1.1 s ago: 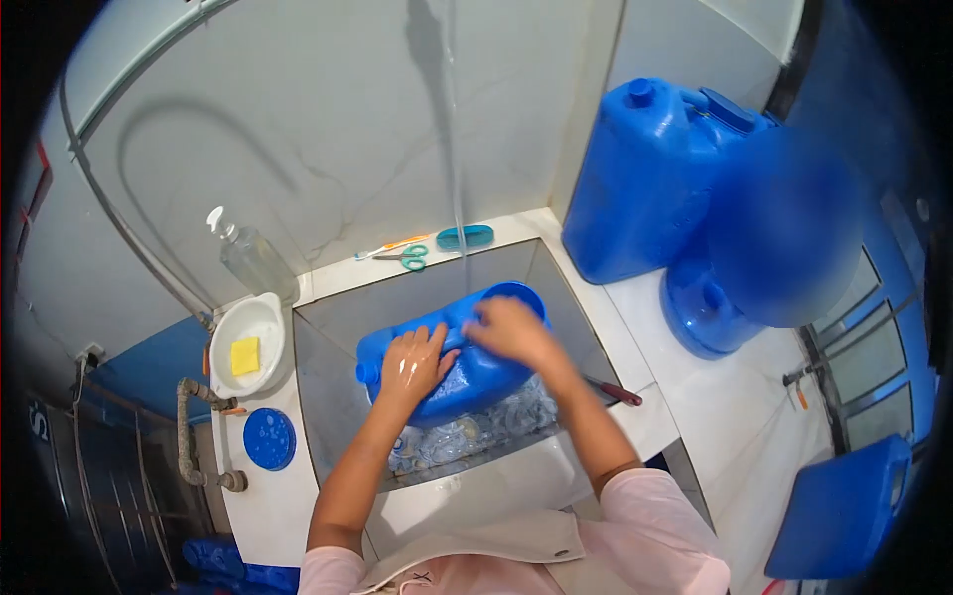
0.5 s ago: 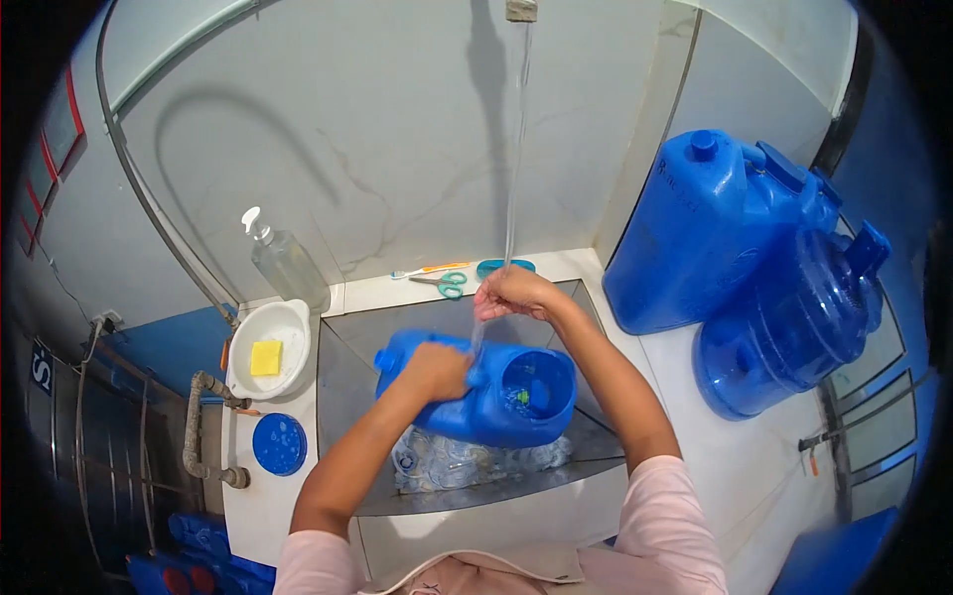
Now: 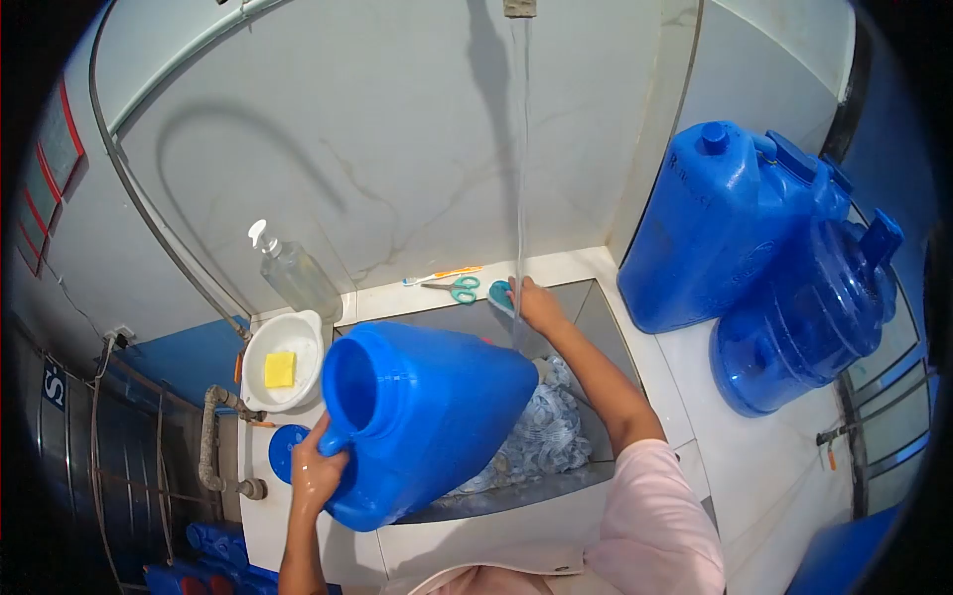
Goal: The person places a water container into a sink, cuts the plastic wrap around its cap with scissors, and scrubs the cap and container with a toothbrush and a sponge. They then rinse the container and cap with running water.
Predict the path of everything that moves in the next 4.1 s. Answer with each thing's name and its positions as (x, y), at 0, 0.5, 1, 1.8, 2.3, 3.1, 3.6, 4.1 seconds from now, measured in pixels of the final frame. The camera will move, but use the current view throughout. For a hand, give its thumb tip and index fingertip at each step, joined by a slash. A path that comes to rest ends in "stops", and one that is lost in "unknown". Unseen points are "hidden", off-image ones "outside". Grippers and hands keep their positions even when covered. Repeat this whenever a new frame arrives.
teal scrub brush: (503, 297) (532, 365) hidden hidden hidden hidden hidden (544, 453)
left hand: (343, 452)/(333, 411) (327, 487)/(323, 442) (316, 490)/(314, 467) (325, 484)/(321, 459) (325, 490)/(319, 462) (330, 489)/(315, 450) (326, 488)/(309, 447) (325, 493)/(315, 459)
right hand: (513, 295)/(516, 280) (530, 345)/(518, 350) (504, 369)/(492, 371) (513, 390)/(503, 396) (523, 385)/(518, 387) (509, 378)/(499, 385) (513, 379)/(503, 373) (526, 400)/(526, 403)

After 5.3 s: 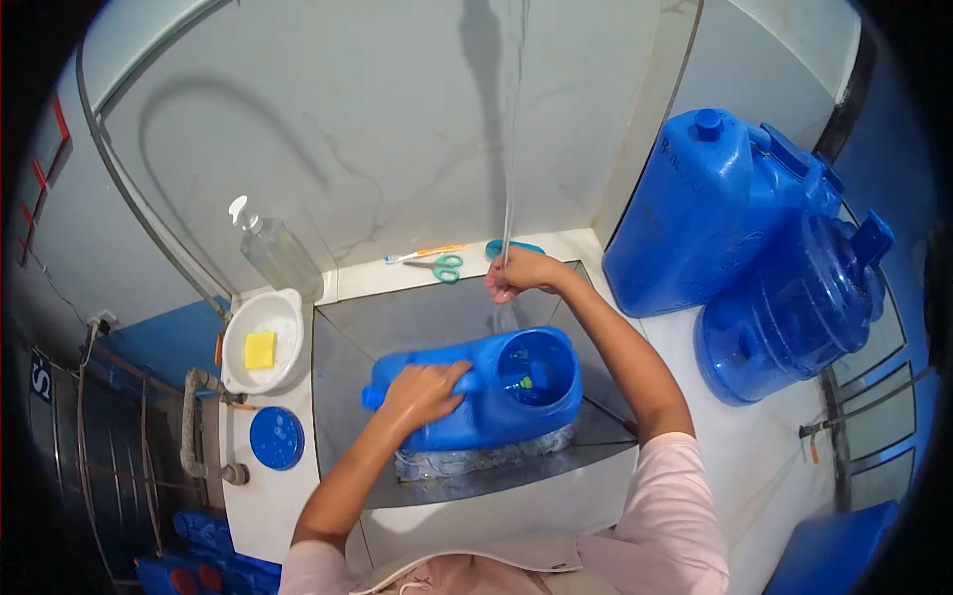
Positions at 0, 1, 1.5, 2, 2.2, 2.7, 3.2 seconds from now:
blue plastic water jerrycan: (476, 393) (516, 422) (526, 431) stops
large round blue lid: (276, 437) (276, 437) (306, 427) (502, 328) (501, 311) (481, 309) (485, 334)
left hand: (459, 395)/(465, 364) (345, 406)/(332, 388) (334, 444)/(299, 395) (494, 281)/(497, 301) (470, 273)/(509, 296) (440, 281)/(488, 300) (487, 298)/(492, 299)
right hand: (498, 278)/(494, 283) (504, 395)/(517, 403) (510, 342)/(511, 346) (493, 267)/(488, 278) (494, 271)/(493, 277) (475, 281)/(477, 285) (490, 266)/(482, 277)

